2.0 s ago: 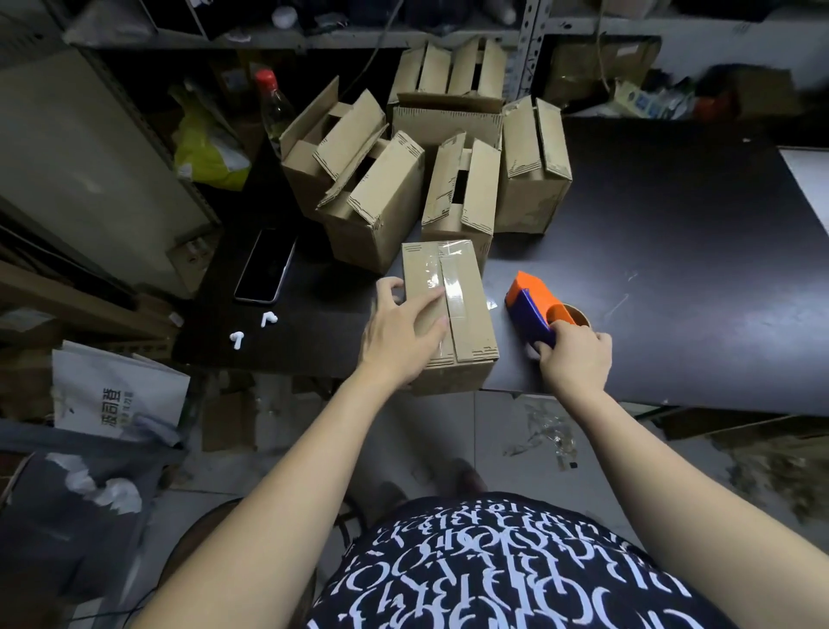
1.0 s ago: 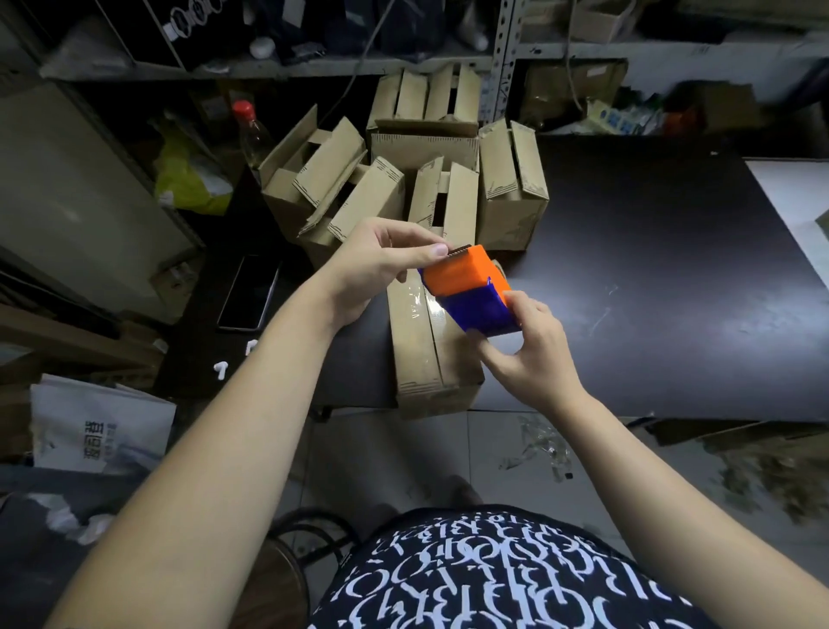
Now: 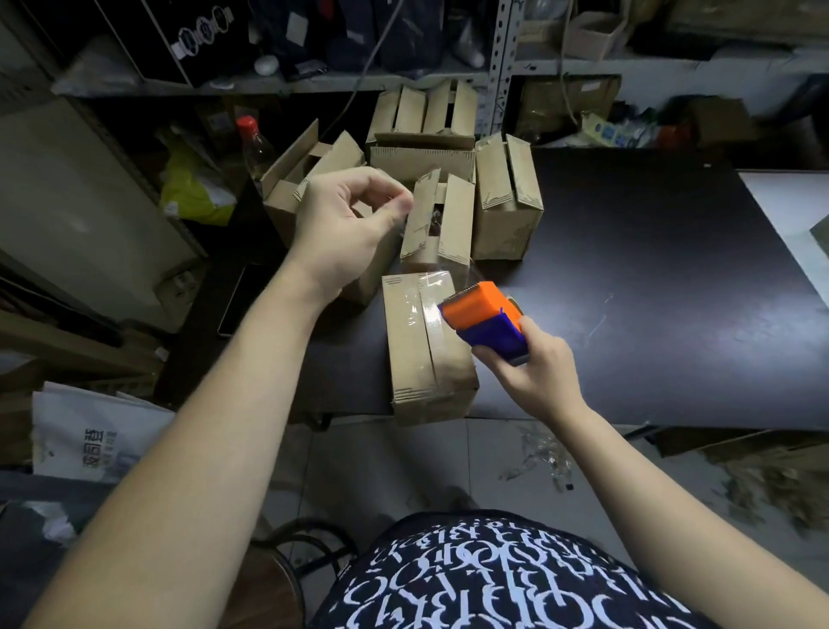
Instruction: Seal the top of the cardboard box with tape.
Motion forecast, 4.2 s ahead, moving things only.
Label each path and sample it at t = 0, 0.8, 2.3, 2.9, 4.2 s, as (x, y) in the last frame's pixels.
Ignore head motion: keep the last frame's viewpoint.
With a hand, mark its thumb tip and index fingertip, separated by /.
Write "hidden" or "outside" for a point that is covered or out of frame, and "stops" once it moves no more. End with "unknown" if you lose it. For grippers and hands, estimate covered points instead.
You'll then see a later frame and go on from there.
orange and blue tape dispenser: (488, 322) (501, 300) (517, 349) stops
left hand: (403, 197)/(405, 198) (459, 239)/(454, 237) (401, 299)/(396, 306) (383, 379)/(390, 385) (384, 398)/(390, 397)
right hand: (475, 346)/(501, 334) (494, 314)/(508, 339) (456, 360)/(462, 353) (484, 379)/(483, 383) (479, 374)/(497, 387)

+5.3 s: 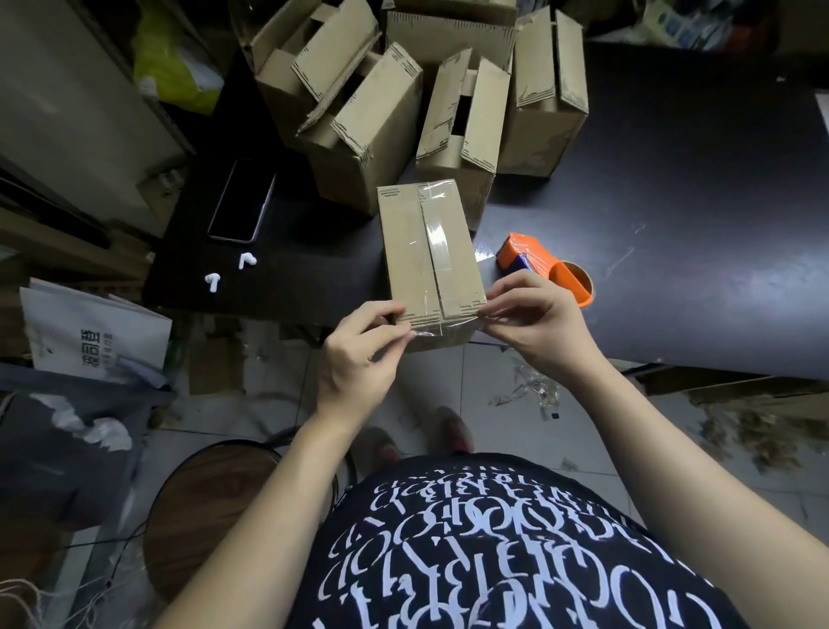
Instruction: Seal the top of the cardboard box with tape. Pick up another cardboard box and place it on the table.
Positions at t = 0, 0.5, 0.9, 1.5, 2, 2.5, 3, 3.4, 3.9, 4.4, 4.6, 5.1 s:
small brown cardboard box: (430, 262) (433, 254) (434, 255) (435, 254) (437, 256) (480, 247) (601, 196) (767, 58) (727, 116) (727, 92) (725, 99) (725, 99)
left hand: (403, 329)/(404, 324) (396, 318)/(399, 312) (404, 317)/(395, 315) (399, 331)/(420, 291) (410, 319)/(391, 277) (451, 312)/(432, 265) (621, 214)/(598, 161) (819, 79)/(801, 22) (765, 111)/(744, 103) (737, 102)/(720, 81) (651, 91)/(660, 66) (530, 27)/(537, 11)
right hand: (481, 323)/(480, 309) (477, 319)/(476, 308) (470, 314)/(478, 306) (473, 323)/(462, 285) (476, 302)/(486, 279) (546, 290)/(543, 281) (720, 211)/(693, 216) outside (802, 115)/(795, 116) (781, 91)/(799, 78) (703, 99)/(710, 78) (568, 124)/(583, 105)

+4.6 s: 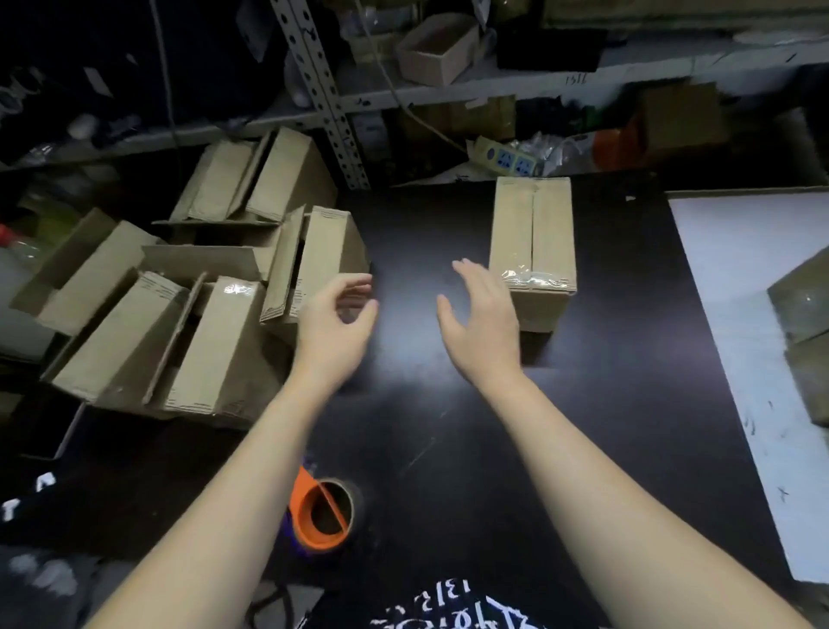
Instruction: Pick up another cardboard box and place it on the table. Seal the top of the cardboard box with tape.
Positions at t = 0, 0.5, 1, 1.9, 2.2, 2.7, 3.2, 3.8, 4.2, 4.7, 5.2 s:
small brown cardboard box: (315, 263) (311, 279) (328, 281) (181, 458) (129, 530) (137, 520) (161, 521) (150, 530) stops
orange and blue tape dispenser: (317, 510) (317, 510) (317, 510) (317, 510) (317, 510) (317, 510) (308, 492) (213, 486) (81, 552) (69, 536) (99, 536)
left hand: (372, 304)/(373, 281) (259, 247)/(270, 226) (304, 234)/(316, 197) (57, 461)/(27, 407) (7, 561)/outside (49, 543)/(48, 506) (91, 526)/(90, 492) (39, 512)/(48, 477) outside outside outside
right hand: (443, 298)/(458, 268) (312, 334)/(346, 299) (336, 334)/(340, 311) (276, 514)/(291, 473) (215, 523)/(216, 491) (156, 540)/(187, 490) (277, 527)/(301, 516) (162, 550)/(203, 547) outside/(73, 601) (34, 615)/(54, 589) (68, 619)/(81, 560)

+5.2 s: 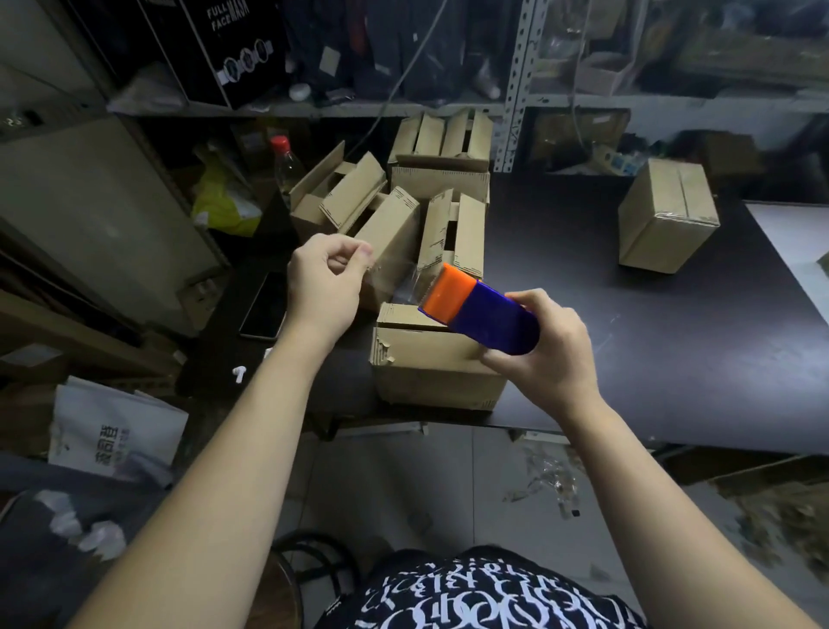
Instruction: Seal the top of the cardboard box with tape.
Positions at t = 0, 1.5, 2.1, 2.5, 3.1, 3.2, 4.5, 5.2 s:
small brown cardboard box: (435, 361) (435, 361) (435, 361) (439, 358) (439, 354) (438, 354) (461, 349) (460, 346)
orange and blue tape dispenser: (479, 311) (436, 311) (433, 311) (442, 312) (517, 323) (515, 325) (606, 386) (577, 404)
left hand: (363, 246)/(367, 246) (350, 318)/(359, 320) (370, 334)/(357, 312) (395, 350)/(401, 307) (394, 353)/(405, 308) (395, 347)/(407, 307) (448, 299)/(433, 295) (440, 299)/(426, 292)
right hand: (481, 352)/(505, 304) (427, 317)/(448, 292) (421, 313)/(445, 283) (442, 329)/(442, 286) (516, 338)/(515, 303) (516, 345)/(515, 308) (619, 411)/(615, 377) (577, 405)/(579, 381)

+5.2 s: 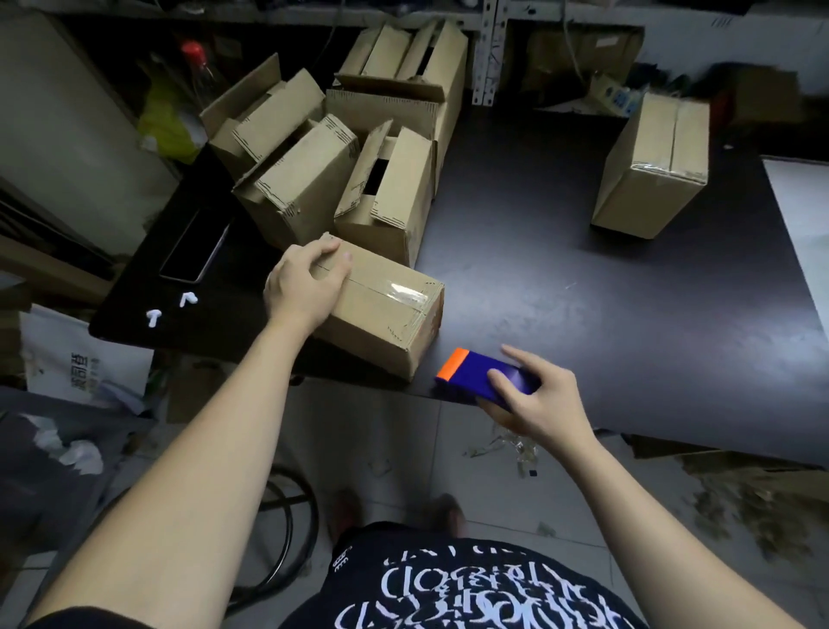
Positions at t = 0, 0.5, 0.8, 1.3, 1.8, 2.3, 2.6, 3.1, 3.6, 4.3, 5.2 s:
small brown cardboard box: (376, 306) (385, 314) (402, 313) (402, 320) stops
orange and blue tape dispenser: (490, 380) (517, 326) (514, 308) (462, 318) (452, 320) (434, 298) (475, 322) (478, 331) (510, 315) (525, 342) (514, 335)
left hand: (347, 252)/(339, 242) (356, 287)/(329, 263) (376, 293)/(336, 317) (412, 245)/(437, 260) (413, 270)/(424, 267) (400, 241)/(412, 236) (331, 161)/(343, 155) (329, 140)/(343, 136) (419, 247)/(432, 246) (368, 248)/(380, 238) (328, 318)/(333, 308)
right hand: (490, 381)/(499, 354) (527, 322)/(543, 305) (518, 325)/(542, 301) (483, 369)/(498, 335) (469, 369)/(486, 358) (415, 330)/(447, 330) (459, 351)/(492, 364) (459, 355)/(483, 363) (502, 309)/(504, 356) (482, 306)/(487, 290) (412, 388)/(423, 394)

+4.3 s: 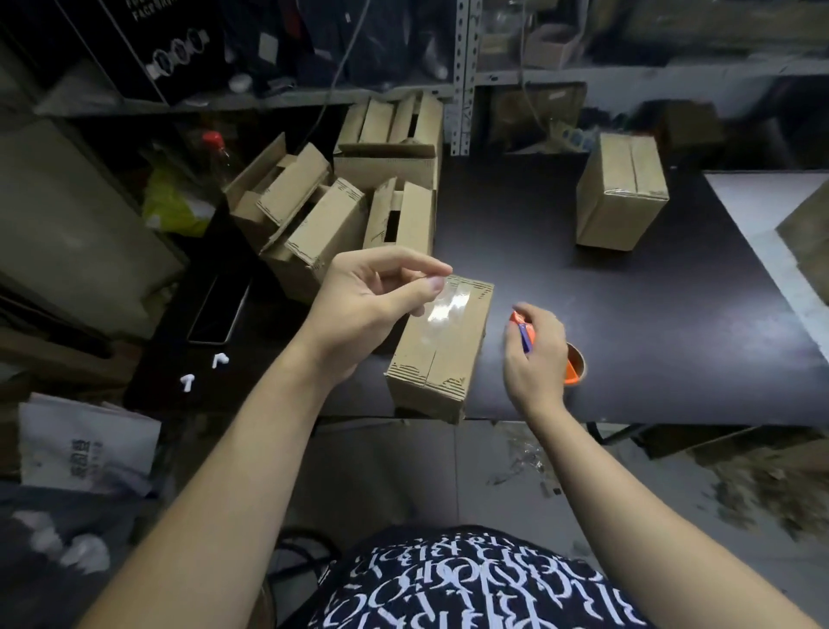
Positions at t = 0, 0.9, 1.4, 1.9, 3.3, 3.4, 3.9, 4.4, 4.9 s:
small brown cardboard box: (440, 345) (440, 345) (440, 345) (440, 345) (447, 348) (450, 346) (451, 343) (452, 340) (459, 341)
left hand: (437, 282)/(446, 272) (379, 354)/(382, 343) (379, 356)/(379, 349) (388, 361)/(391, 360) (409, 389)/(414, 377) (413, 388)/(418, 374) (419, 381)/(417, 378) (414, 384)/(416, 372) (425, 362)/(432, 349)
right hand: (511, 324)/(512, 310) (467, 406)/(474, 411) (477, 386)/(480, 398) (467, 389)/(468, 397) (476, 404)/(476, 394) (482, 401)/(482, 388) (475, 397)/(480, 386) (480, 396)/(483, 382) (530, 382)/(535, 383)

